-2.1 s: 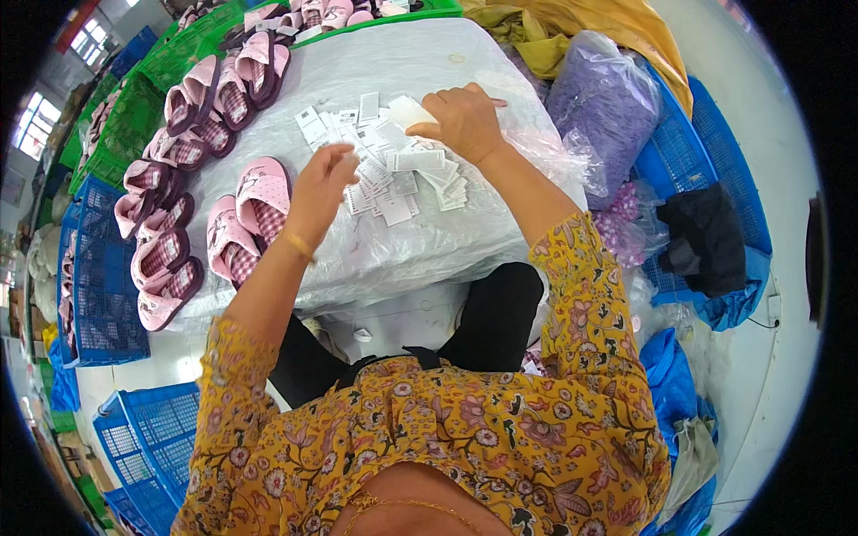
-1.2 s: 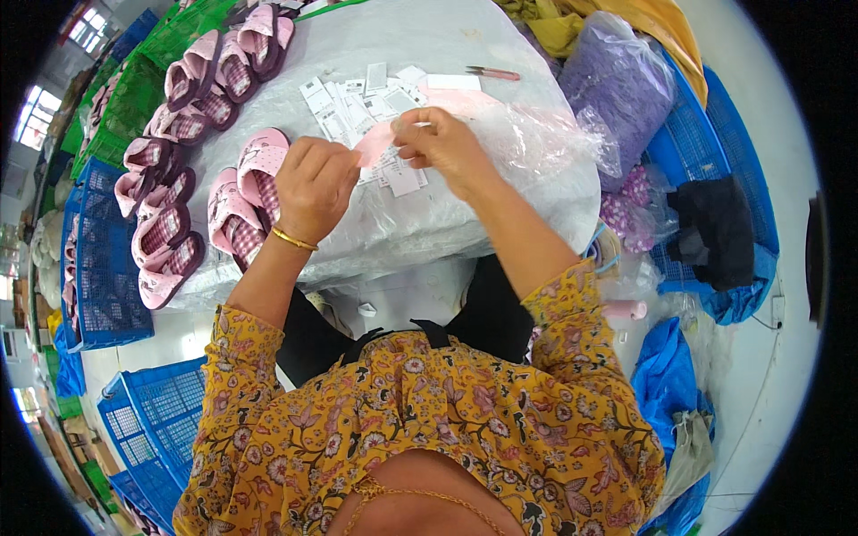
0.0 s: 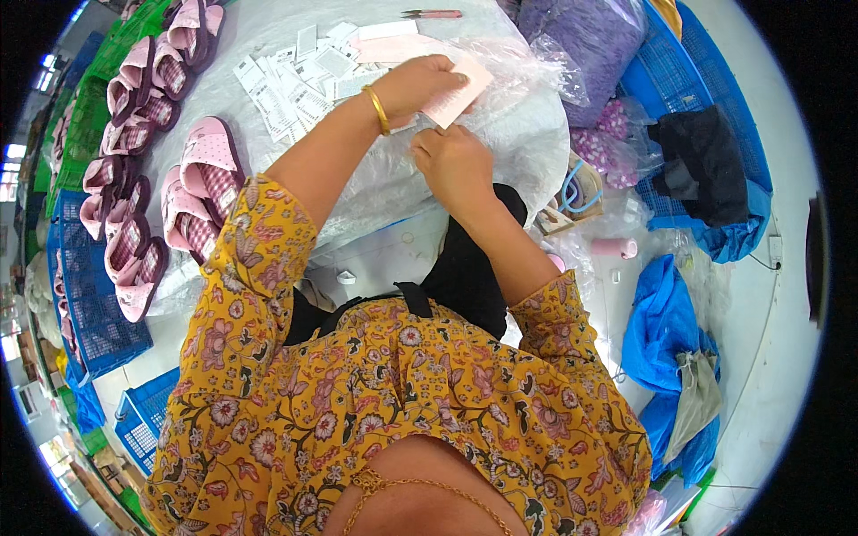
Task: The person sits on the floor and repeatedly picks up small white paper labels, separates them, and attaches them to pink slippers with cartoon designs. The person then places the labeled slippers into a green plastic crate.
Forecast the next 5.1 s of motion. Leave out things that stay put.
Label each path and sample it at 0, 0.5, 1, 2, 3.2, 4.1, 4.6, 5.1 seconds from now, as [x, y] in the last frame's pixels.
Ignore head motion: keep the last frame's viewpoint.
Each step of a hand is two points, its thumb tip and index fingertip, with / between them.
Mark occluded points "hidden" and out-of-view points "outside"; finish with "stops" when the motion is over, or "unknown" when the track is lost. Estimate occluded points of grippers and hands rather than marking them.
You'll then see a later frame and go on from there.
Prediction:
pale pink card tag: [459, 90] [457, 92] [417, 197] [410, 239] hidden hidden hidden hidden
left hand: [464, 79]/[467, 83] [460, 77]/[465, 81] [408, 180]/[419, 178] [406, 233]/[408, 230] [400, 225]/[403, 212] [403, 210]/[401, 209] [330, 100]/[321, 104] [287, 91]/[267, 86]
right hand: [417, 151]/[423, 144] [395, 226]/[394, 221] [450, 190]/[449, 188] [451, 203]/[446, 193] [428, 216]/[433, 205] [414, 218]/[415, 213] [419, 208]/[421, 200] [426, 206]/[428, 202]

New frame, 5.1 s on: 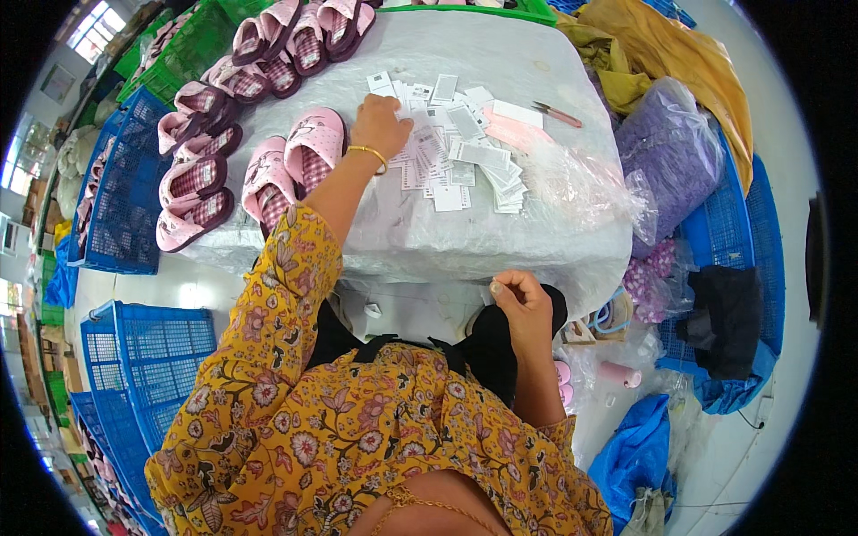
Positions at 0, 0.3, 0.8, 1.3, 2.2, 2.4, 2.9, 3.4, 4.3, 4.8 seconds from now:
long white barcode label: hidden hidden hidden hidden [417, 190] [419, 187] [417, 191] [396, 218] [418, 256] [413, 257]
pile of white paper labels: [440, 141] [441, 143] [445, 143] [457, 141] [447, 159] stops
left hand: [411, 124]/[394, 109] [405, 121]/[370, 105] [412, 135]/[389, 133] [436, 135]/[407, 130] [402, 181]/[385, 184] [411, 181]/[385, 186] [420, 206]/[404, 162] [375, 250]/[389, 235] [394, 311]/[379, 263] [405, 270]/[405, 265]
right hand: [494, 285]/[496, 282] [492, 285]/[494, 282] [490, 285]/[493, 281] [498, 288]/[500, 284] [492, 287]/[494, 282] [485, 286]/[488, 281] [497, 286]/[500, 280] [468, 274]/[470, 269] [422, 248]/[423, 243] [447, 261]/[453, 255]

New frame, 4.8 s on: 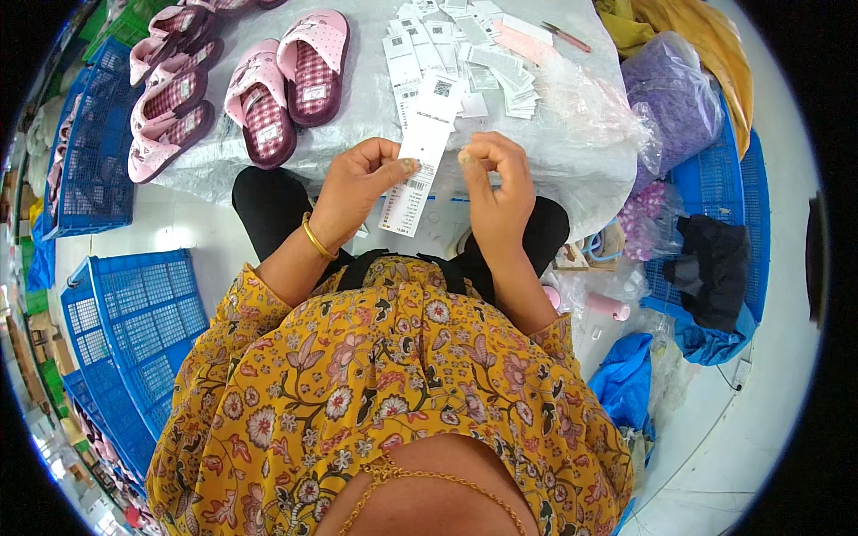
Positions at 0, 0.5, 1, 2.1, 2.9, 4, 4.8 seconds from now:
pale pink card tag: hidden hidden [458, 215] hidden hidden [490, 201] [480, 201]
long white barcode label: [421, 154] [423, 192] [422, 189] [441, 184] [431, 229] [452, 187] [442, 190]
left hand: [412, 168]/[411, 164] [427, 186]/[428, 177] [424, 160]/[437, 165] [436, 180]/[434, 178] [446, 166]/[440, 163] [459, 117]/[453, 110] [460, 144]/[456, 133]
right hand: [461, 157]/[468, 150] [443, 188]/[449, 175] [458, 171]/[463, 164] [452, 185]/[455, 174] [456, 190]/[460, 177] [487, 146]/[509, 123] [473, 155]/[486, 131]

